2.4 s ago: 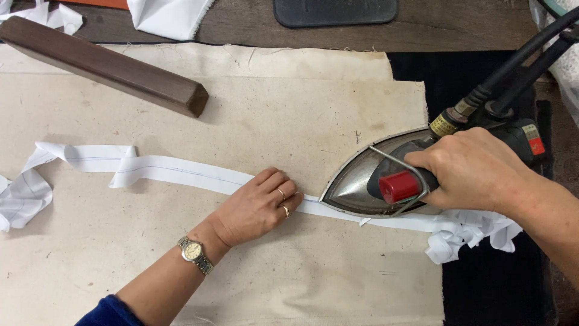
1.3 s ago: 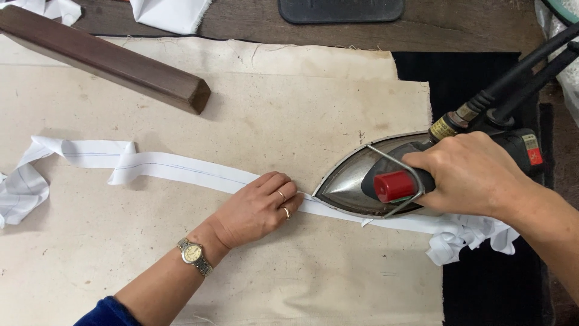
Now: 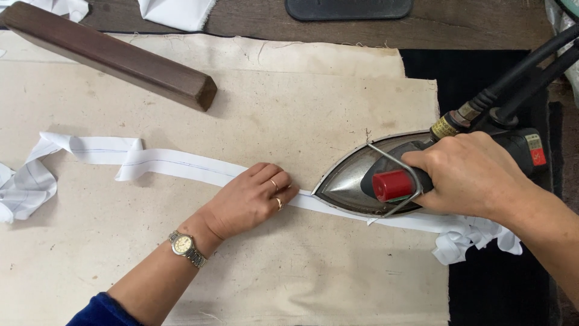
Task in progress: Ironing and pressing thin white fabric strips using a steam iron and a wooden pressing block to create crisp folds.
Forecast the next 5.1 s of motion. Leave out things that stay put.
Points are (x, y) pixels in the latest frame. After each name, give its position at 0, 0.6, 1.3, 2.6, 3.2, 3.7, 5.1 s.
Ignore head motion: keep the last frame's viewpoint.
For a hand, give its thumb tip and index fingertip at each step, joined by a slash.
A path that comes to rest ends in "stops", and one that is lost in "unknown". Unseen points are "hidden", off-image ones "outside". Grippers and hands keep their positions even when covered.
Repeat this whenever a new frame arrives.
steam iron with red knob: (418, 174) (409, 173) (403, 174) (392, 173) (386, 172) (378, 171) (363, 170)
long white fabric strip: (217, 172) (216, 172) (210, 170) (197, 167) (196, 168) (184, 164) (168, 161)
left hand: (289, 188)/(292, 187) (289, 191)/(291, 187) (278, 187)/(284, 183) (264, 184)/(271, 180) (263, 187)/(269, 183) (247, 176)/(258, 177) (234, 178)/(245, 173)
right hand: (417, 187)/(425, 187) (408, 187)/(416, 183) (402, 189)/(411, 182) (387, 187)/(403, 184) (380, 187)/(393, 184) (380, 185)/(390, 185) (358, 184)/(371, 181)

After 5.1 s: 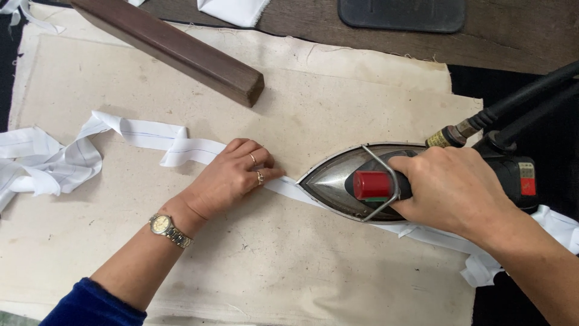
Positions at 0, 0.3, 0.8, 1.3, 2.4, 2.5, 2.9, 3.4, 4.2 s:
steam iron with red knob: (404, 182) (404, 182) (403, 182) (390, 179) (384, 177) (378, 175) (374, 174) (373, 174) (361, 171)
long white fabric strip: (212, 152) (212, 152) (211, 152) (205, 151) (202, 149) (201, 149) (185, 146) (187, 148) (212, 155)
left hand: (272, 175)/(283, 172) (273, 174)/(283, 172) (272, 176)/(279, 173) (264, 173)/(278, 166) (258, 171)/(264, 168) (258, 170)/(266, 167) (246, 162)/(253, 160) (244, 165)/(249, 164) (160, 141)/(166, 129)
right hand: (398, 195)/(412, 193) (396, 193)/(417, 196) (394, 191)/(412, 192) (376, 186)/(397, 192) (369, 185)/(389, 187) (367, 183)/(385, 188) (363, 182)/(379, 186) (359, 183)/(376, 186) (343, 179)/(360, 181)

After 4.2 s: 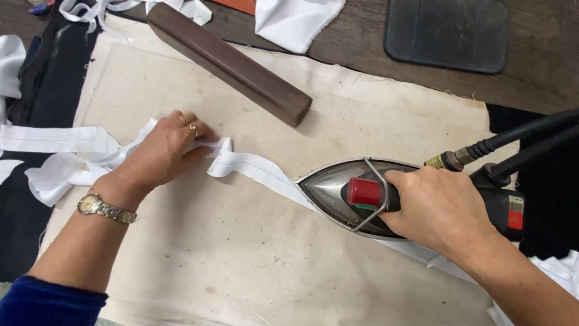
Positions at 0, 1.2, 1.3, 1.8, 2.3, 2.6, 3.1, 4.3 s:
long white fabric strip: (252, 167) (249, 167) (249, 167) (251, 158) (250, 158) (248, 149) (248, 152) (244, 162)
left hand: (207, 149)/(213, 139) (169, 125)/(171, 113) (164, 139)/(171, 121) (126, 117)/(152, 124) (167, 115)/(168, 103) (162, 74)/(165, 82) (185, 108)/(192, 75) (139, 106)/(151, 105)

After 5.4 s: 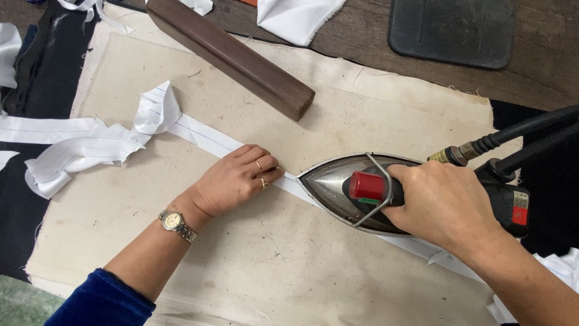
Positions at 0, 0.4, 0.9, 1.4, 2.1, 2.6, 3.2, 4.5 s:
steam iron with red knob: (404, 196) (399, 194) (393, 191) (386, 189) (377, 185) (374, 186) (392, 192) (496, 221)
dark wooden pressing block: (230, 55) (230, 55) (230, 55) (230, 55) (230, 55) (230, 55) (231, 91) (297, 171)
long white fabric strip: (223, 145) (221, 146) (221, 147) (204, 136) (204, 138) (238, 156) stops
left hand: (274, 171)/(279, 170) (273, 173)/(279, 171) (274, 174)/(279, 170) (259, 161)/(270, 159) (260, 165)/(263, 163) (238, 114)/(252, 96) (226, 114)/(247, 86) (296, 190)/(314, 162)
right hand: (386, 201)/(399, 200) (377, 195)/(394, 197) (375, 193)/(393, 194) (369, 194)/(387, 195) (361, 188)/(376, 188) (364, 196)/(363, 166) (385, 196)/(392, 193) (491, 232)/(494, 227)

